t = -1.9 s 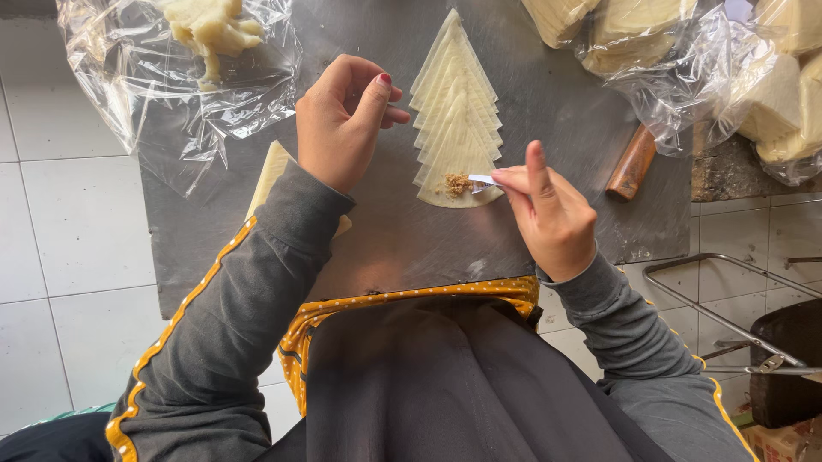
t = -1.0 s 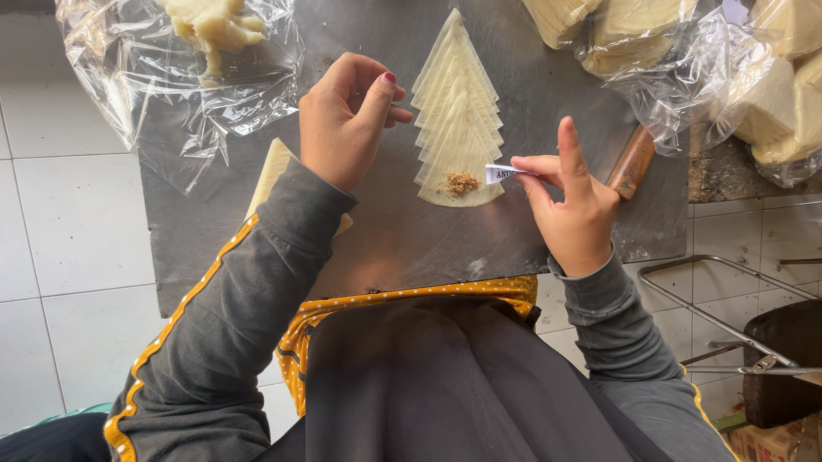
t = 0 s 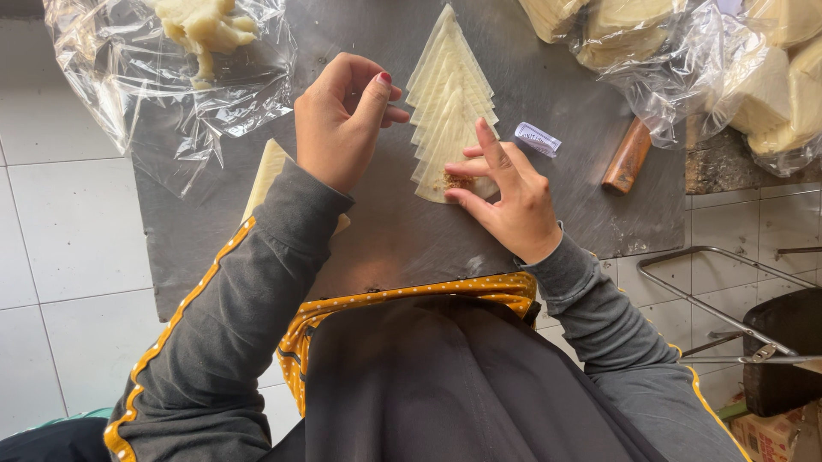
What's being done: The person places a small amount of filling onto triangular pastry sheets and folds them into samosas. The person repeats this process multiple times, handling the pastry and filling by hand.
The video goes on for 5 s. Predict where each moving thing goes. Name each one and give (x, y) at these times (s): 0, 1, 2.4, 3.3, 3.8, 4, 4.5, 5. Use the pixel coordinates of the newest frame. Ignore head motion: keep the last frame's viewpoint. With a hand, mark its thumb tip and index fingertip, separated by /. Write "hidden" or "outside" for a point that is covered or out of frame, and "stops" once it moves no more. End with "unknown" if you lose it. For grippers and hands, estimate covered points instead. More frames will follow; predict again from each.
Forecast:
right hand: (448, 192)/(484, 113) (430, 185)/(440, 119) (456, 189)/(478, 114) (471, 185)/(508, 121) (464, 177)/(492, 114) (459, 178)/(491, 113) (455, 189)/(491, 114) (458, 190)/(501, 115)

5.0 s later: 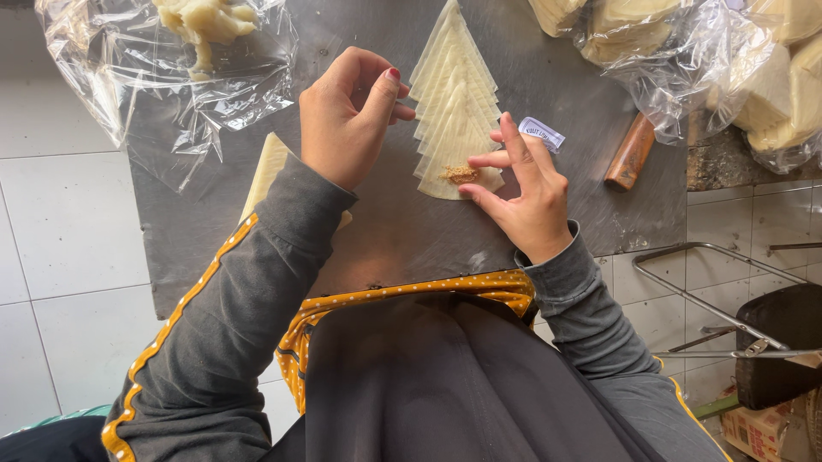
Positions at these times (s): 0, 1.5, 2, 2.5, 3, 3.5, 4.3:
thin triangular pastry sheet: (457, 151) (474, 173) (482, 169) (481, 167) (477, 160) (470, 157) (472, 155)
portion of brown crumbly filling: (460, 173) (475, 192) (486, 191) (487, 185) hidden hidden hidden
left hand: (391, 72)/(391, 77) (445, 196)/(436, 196) (468, 203)/(470, 186) (466, 207)/(475, 186) (460, 198)/(461, 191) (458, 213)/(455, 191) (466, 192)/(467, 182)
right hand: (460, 186)/(505, 110) (501, 189)/(594, 129) (492, 190)/(579, 150) (493, 194)/(575, 141) (496, 205)/(519, 152) (489, 196)/(505, 149) (483, 186)/(510, 120)

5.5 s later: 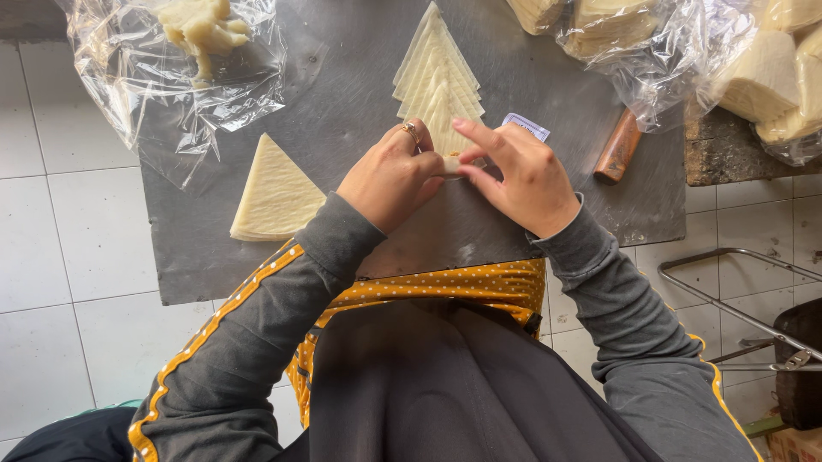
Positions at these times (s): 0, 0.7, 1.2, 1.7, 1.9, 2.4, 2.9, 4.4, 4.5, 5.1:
thin triangular pastry sheet: (447, 151) (447, 150) (447, 149) (446, 149) (447, 148) (442, 139) (447, 135) (443, 128) stops
left hand: (437, 184)/(438, 176) (422, 161)/(430, 156) (426, 153)/(426, 151) (430, 164)/(423, 163) (422, 158)/(424, 160) (426, 142)/(429, 132) (430, 142)/(433, 141) (428, 137)/(425, 138) (427, 135)/(429, 135) (429, 134)/(431, 134)
right hand: (464, 169)/(458, 117) (465, 157)/(461, 80) (461, 150)/(448, 76) (465, 169)/(451, 105) (462, 158)/(460, 81) (458, 143)/(440, 53) (465, 148)/(447, 83) (455, 139)/(451, 62) (452, 137)/(442, 73) (455, 132)/(444, 61)

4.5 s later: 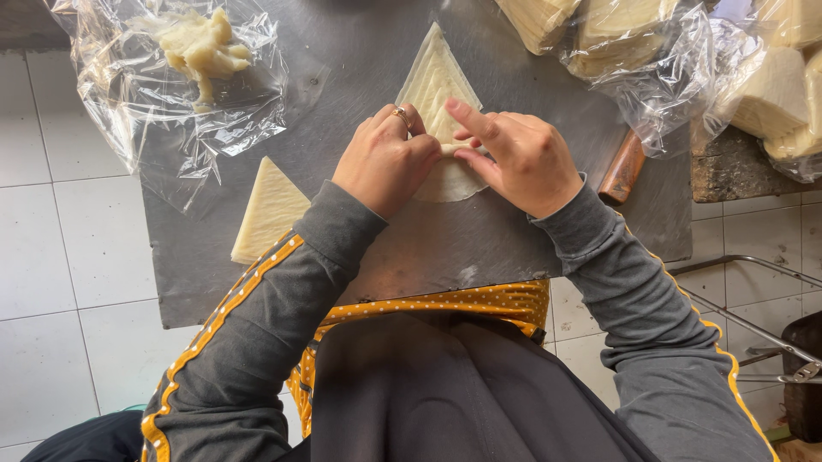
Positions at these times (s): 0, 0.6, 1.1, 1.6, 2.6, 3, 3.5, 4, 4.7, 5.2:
thin triangular pastry sheet: (448, 146) (449, 144) (445, 137) (445, 135) (429, 131) (429, 124) (443, 102) (552, 158) (634, 206) (634, 206)
left hand: (432, 153)/(433, 154) (433, 153)/(436, 153) (438, 145)/(440, 129) (433, 140)/(431, 141) (428, 172)/(425, 155) (427, 171)/(424, 159) (426, 170)/(424, 162) (432, 173)/(422, 164) (430, 159)/(426, 147) (425, 137)/(432, 122)
right hand: (456, 156)/(448, 97) (460, 151)/(450, 84) (457, 147)/(451, 77) (456, 145)/(444, 90) (442, 142)/(432, 75) (439, 129)/(426, 62) (451, 101)/(473, 3) (570, 159)/(588, 69) (670, 201)/(748, 175) (687, 212)/(774, 201)

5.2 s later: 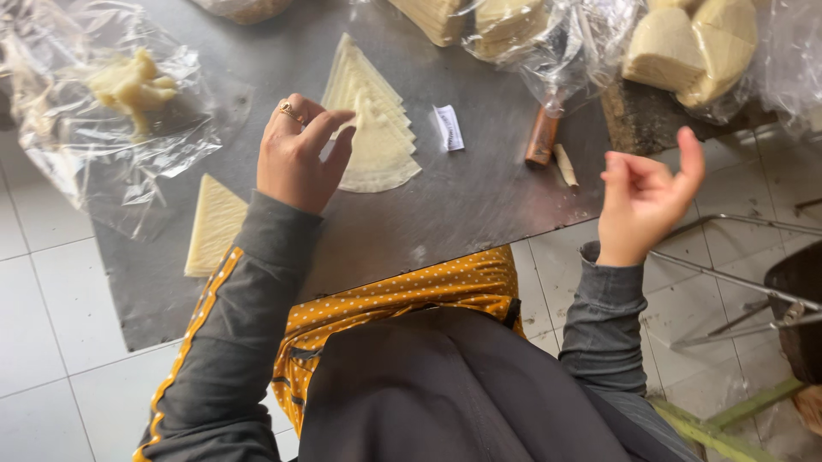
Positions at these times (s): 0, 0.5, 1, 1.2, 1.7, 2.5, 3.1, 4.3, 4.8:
small folded white paper scoop: (448, 128) (448, 128) (448, 128) (448, 128) (439, 107) outside outside (389, 170) (379, 169)
portion of brown crumbly filling: hidden hidden hidden hidden hidden hidden outside (389, 175) (382, 177)
left hand: (350, 129)/(350, 113) (139, 221)/(136, 219) (214, 175)/(206, 175) (319, 162)/(302, 157) (328, 156)/(319, 150) (339, 161)/(328, 154) (342, 162)/(331, 156) (334, 161)/(325, 156) (335, 165)/(330, 159)
right hand: (612, 165)/(681, 138) (576, 163)/(645, 140) (475, 126)/(487, 98) (436, 142)/(469, 113) (448, 112)/(470, 80) outside outside (403, 162)/(409, 134) (395, 170)/(386, 139)

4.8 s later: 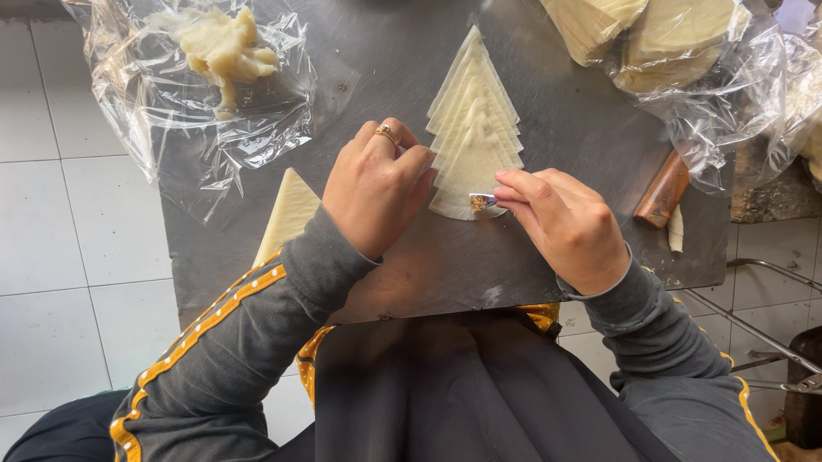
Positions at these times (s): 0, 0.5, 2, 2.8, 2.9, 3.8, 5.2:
small folded white paper scoop: (484, 200) (481, 197) (516, 185) (555, 155) stops
left hand: (425, 174)/(422, 168) (427, 175)/(422, 168) (428, 176)/(423, 169) (434, 188)/(431, 187) (428, 188)/(430, 189) stops
right hand: (499, 202)/(508, 171) (500, 200)/(499, 158) (539, 186)/(538, 140) (459, 210)/(477, 139) (463, 205)/(477, 142) (466, 208)/(486, 143) (478, 205)/(498, 141)

